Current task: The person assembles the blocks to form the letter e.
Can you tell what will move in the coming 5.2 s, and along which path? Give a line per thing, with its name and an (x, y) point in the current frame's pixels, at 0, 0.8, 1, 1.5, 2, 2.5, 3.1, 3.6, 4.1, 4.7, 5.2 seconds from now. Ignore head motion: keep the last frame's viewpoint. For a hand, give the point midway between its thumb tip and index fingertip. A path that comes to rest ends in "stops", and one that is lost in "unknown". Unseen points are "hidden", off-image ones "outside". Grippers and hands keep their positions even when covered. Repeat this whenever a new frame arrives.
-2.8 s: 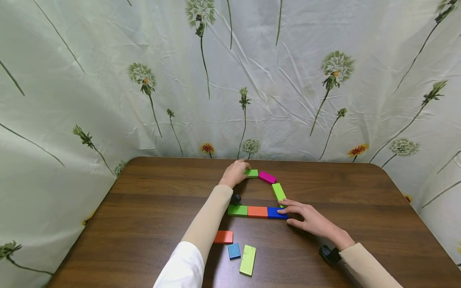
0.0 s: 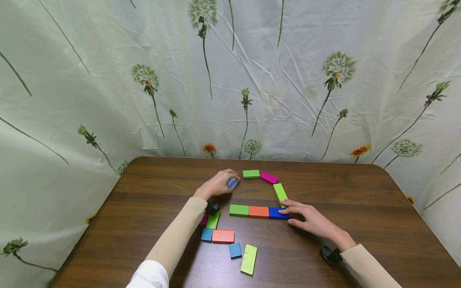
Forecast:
green rectangular block: (213, 220) (213, 220) (213, 220) (213, 220) (213, 220) (213, 220) (213, 220) (213, 220) (214, 218) (214, 211) (218, 200)
left hand: (234, 185) (233, 181) (232, 180) (232, 179) (226, 180) (219, 194) (214, 218) (213, 221) (213, 219) (212, 212) (217, 201)

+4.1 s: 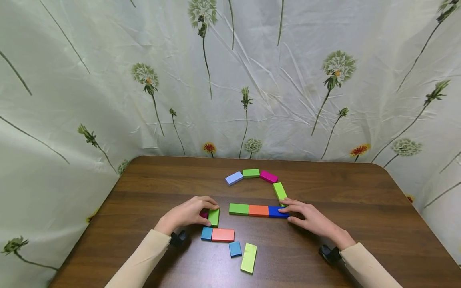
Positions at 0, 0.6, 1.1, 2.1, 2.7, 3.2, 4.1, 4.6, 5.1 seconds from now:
green rectangular block: (214, 217) (214, 210) (218, 199) (222, 192) stops
left hand: (213, 218) (212, 211) (217, 200) (221, 195) (221, 194) (219, 193) (205, 218) (204, 220) (212, 213)

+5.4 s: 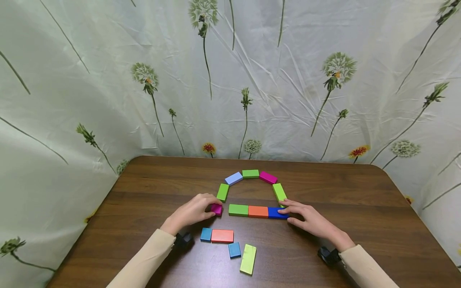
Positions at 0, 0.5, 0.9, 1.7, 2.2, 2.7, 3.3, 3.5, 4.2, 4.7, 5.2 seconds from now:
orange rectangular block: (223, 236) (223, 236) (223, 236) (223, 236) (223, 236) (223, 236) (223, 236) (223, 232) (222, 230) stops
left hand: (217, 212) (220, 211) (219, 212) (220, 211) (218, 215) (220, 238) (218, 238) (219, 233) (222, 234) (222, 236) (221, 232)

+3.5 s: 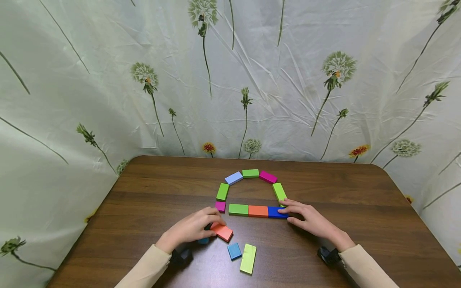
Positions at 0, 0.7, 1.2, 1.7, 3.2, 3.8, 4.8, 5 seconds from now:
orange rectangular block: (223, 232) (222, 229) (221, 228) (221, 226) (220, 225) (220, 224) (219, 220) (219, 220)
left hand: (218, 233) (222, 233) (222, 235) (221, 231) (219, 234) (220, 237) (205, 245) (210, 246)

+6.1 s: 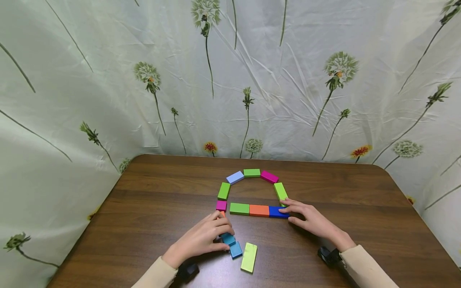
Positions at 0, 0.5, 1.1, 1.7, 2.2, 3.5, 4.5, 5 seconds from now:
lime green rectangular block: (249, 258) (249, 258) (249, 258) (249, 258) (249, 258) (249, 258) (255, 264) (257, 265)
left hand: (230, 245) (230, 246) (231, 245) (235, 252) (235, 253) (248, 259) (252, 260) (249, 265)

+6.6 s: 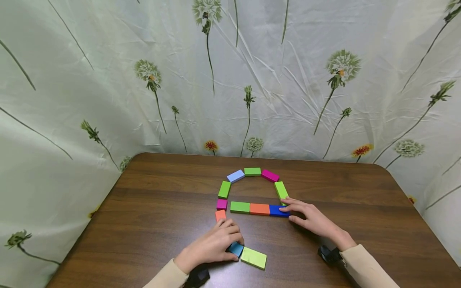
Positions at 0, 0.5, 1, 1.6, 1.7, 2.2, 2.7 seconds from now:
left hand: (239, 255) (243, 258) (243, 257) (219, 208) (218, 206) (216, 203) unknown

